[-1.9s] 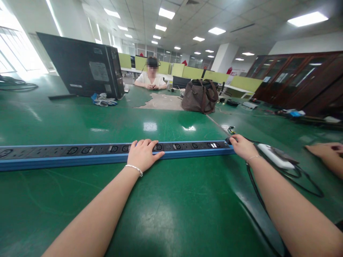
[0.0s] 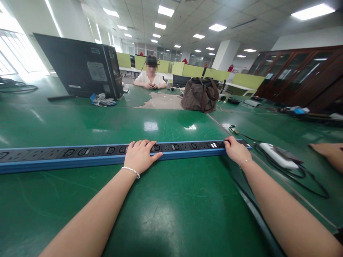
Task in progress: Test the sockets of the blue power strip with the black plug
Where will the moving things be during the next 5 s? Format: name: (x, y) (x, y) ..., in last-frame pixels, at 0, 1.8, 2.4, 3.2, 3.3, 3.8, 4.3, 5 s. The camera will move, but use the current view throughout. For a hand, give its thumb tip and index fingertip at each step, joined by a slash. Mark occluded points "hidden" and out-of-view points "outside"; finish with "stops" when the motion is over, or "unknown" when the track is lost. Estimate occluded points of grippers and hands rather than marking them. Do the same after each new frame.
black plug with cord: (227, 142) (240, 138) (235, 142) (234, 142) (234, 142) (234, 142) (233, 142) (252, 132)
right hand: (226, 141)/(225, 141) (240, 137)/(243, 140) (236, 140)/(234, 139) (233, 142)/(231, 140) (233, 142)/(231, 140) (234, 142)/(231, 140) (234, 141)/(231, 140) (258, 131)/(254, 129)

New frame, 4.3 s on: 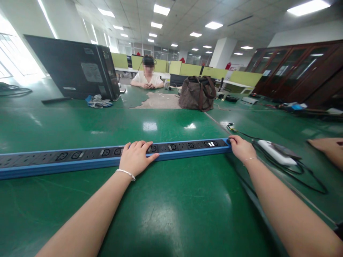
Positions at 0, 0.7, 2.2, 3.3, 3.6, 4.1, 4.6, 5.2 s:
black plug with cord: (231, 141) (250, 130) (227, 141) (227, 141) (227, 141) (227, 140) (235, 133) (217, 137)
right hand: (231, 140)/(229, 138) (255, 129)/(251, 127) (224, 140)/(227, 141) (225, 141)/(226, 141) (225, 141)/(226, 141) (225, 141)/(227, 141) (238, 132)/(240, 132) (218, 136)/(218, 133)

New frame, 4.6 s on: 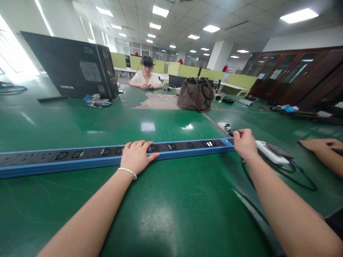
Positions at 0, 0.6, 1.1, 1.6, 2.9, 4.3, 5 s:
black plug with cord: (232, 133) (214, 136) (223, 129) (202, 139) (200, 141) (200, 142) (215, 130)
right hand: (234, 132)/(236, 132) (216, 135)/(216, 133) (226, 128)/(222, 125) (202, 138)/(201, 138) (200, 142)/(199, 141) (200, 142)/(199, 141) (216, 129)/(214, 129)

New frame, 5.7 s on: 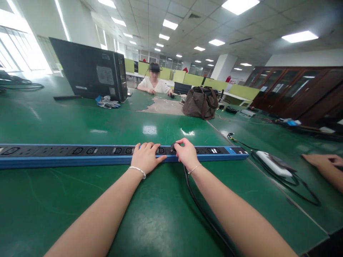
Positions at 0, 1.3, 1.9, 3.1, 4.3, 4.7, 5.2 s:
black plug with cord: (175, 147) (172, 147) (170, 148) (172, 148) (168, 149) (160, 150) (136, 143)
left hand: (166, 156)/(160, 146) (166, 156)/(160, 146) (165, 156)/(160, 146) (142, 161)/(138, 147) (155, 149)/(152, 140) (163, 154)/(160, 148) (139, 142)/(135, 142)
right hand: (175, 145)/(175, 145) (171, 147)/(172, 147) (170, 148)/(170, 147) (170, 148)/(171, 148) (164, 147)/(164, 145) (164, 149)/(158, 145) (177, 152)/(173, 148)

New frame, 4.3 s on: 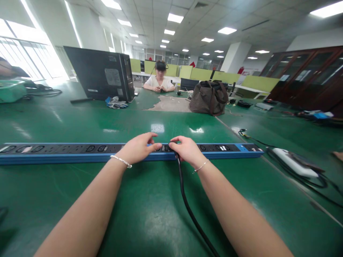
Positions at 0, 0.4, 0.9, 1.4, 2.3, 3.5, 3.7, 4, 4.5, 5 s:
black plug with cord: (173, 146) (165, 147) (142, 141) (145, 145) (147, 145) (147, 144) (148, 144) (147, 144) (137, 129) (114, 134)
left hand: (160, 146)/(158, 138) (168, 151)/(165, 146) (144, 139)/(141, 139) (147, 143)/(144, 143) (149, 146)/(146, 145) (150, 145)/(146, 145) (150, 144)/(147, 145) (149, 144)/(146, 145) (140, 127)/(134, 128) (117, 133)/(111, 134)
right hand: (169, 144)/(169, 143) (168, 146)/(163, 142) (182, 149)/(179, 145) (182, 149)/(178, 145) stops

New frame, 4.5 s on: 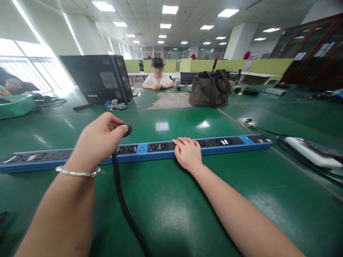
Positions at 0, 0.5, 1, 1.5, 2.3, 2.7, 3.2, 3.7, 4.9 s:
black plug with cord: (126, 130) (106, 137) (107, 146) (107, 147) (108, 148) (109, 148) (109, 148) (107, 148) (95, 134)
left hand: (128, 128)/(123, 128) (108, 135)/(104, 136) (110, 144)/(107, 144) (110, 146)/(107, 146) (112, 148)/(108, 148) (112, 147)/(108, 147) (113, 147)/(108, 147) (112, 146)/(104, 150) (96, 132)/(89, 145)

